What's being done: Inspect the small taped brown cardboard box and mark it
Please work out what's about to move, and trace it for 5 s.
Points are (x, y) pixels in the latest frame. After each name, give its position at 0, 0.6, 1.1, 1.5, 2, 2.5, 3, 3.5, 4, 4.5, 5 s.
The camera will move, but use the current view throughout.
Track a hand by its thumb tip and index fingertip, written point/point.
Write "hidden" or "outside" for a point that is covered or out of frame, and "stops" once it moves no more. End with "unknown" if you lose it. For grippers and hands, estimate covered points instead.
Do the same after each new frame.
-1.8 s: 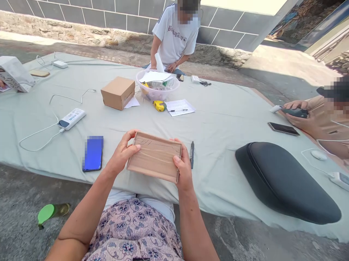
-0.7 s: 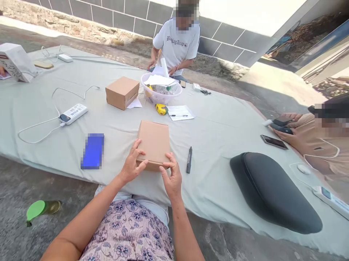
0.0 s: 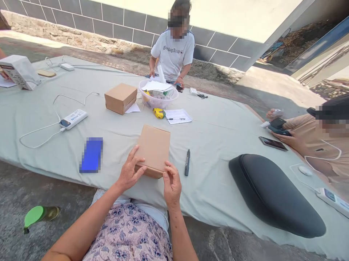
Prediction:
small taped brown cardboard box: (153, 151) (156, 155) (153, 159) (156, 154) (154, 154) (158, 153) (153, 153) (138, 148) (149, 151) (147, 156) (145, 167)
left hand: (144, 166)/(144, 162) (139, 174)/(142, 170) (137, 182)/(130, 159) (135, 172)/(133, 152) (129, 161)/(130, 157) (152, 160)/(146, 143) (145, 160)/(141, 145) (110, 149)/(114, 140) (131, 150)/(127, 139) (130, 158)/(123, 143) (121, 149)/(124, 146)
right hand: (164, 173)/(164, 169) (174, 151)/(176, 144) (176, 143)/(173, 135) (179, 153)/(176, 146) (178, 160)/(173, 158) (163, 161)/(172, 160) (178, 166)/(177, 151) (165, 166)/(168, 153) (167, 163)/(170, 153) (173, 163)/(181, 151) (178, 166)/(169, 161)

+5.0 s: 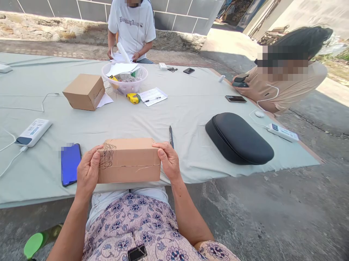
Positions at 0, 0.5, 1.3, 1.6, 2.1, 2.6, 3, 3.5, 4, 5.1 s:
small taped brown cardboard box: (129, 161) (133, 142) (129, 134) (128, 135) (130, 136) (133, 136) (128, 136) stops
left hand: (98, 152)/(102, 147) (129, 156)/(116, 146) (121, 151)/(123, 142) (128, 157)/(122, 142) (117, 153)/(119, 143) (116, 155)/(117, 151) (113, 152)/(113, 142) (129, 162)/(111, 142) (125, 164)/(113, 144) (107, 156)/(106, 145)
right hand: (160, 149)/(152, 147) (142, 152)/(153, 148) (127, 167)/(122, 155) (131, 156)/(139, 142) (148, 149)/(148, 143) (146, 154)/(144, 149) (140, 157)/(137, 151) (130, 164)/(120, 156) (125, 161)/(129, 145) (139, 152)/(147, 136)

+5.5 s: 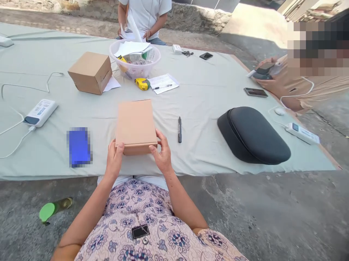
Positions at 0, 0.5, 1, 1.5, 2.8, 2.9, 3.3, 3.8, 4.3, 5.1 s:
small taped brown cardboard box: (136, 127) (135, 127) (139, 129) (134, 126) (146, 122) (145, 122) (144, 122) (145, 121) (148, 118) (146, 118)
left hand: (121, 142)/(122, 139) (124, 145)/(121, 137) (112, 142)/(101, 134) (135, 155)/(103, 131) (131, 149)/(122, 128) (128, 143)/(117, 122) (139, 136)/(134, 117) (130, 128)/(130, 118) (133, 129)/(129, 111) (99, 156)/(72, 145)
right hand: (148, 146)/(154, 130) (146, 148)/(151, 135) (126, 160)/(124, 147) (119, 157)/(116, 142) (159, 129)/(159, 118) (158, 130)/(159, 119) (154, 132)/(159, 120) (152, 131)/(157, 119) (166, 133)/(175, 112) (163, 147)/(161, 147)

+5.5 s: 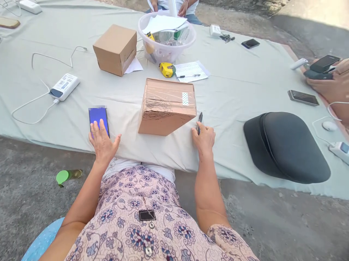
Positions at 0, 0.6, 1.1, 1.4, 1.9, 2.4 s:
black marker pen: (200, 123) (203, 141) (155, 152) (159, 149) (234, 150) (193, 129)
left hand: (119, 135)/(101, 120) (150, 129)/(141, 117) (148, 131)/(141, 119) (147, 131)/(142, 119) (140, 135)/(140, 120) (146, 132)/(141, 120)
right hand: (194, 127)/(197, 123) (202, 153)/(222, 142) (168, 146)/(167, 146) (172, 146)/(173, 144) (233, 145)/(231, 142) (181, 136)/(188, 130)

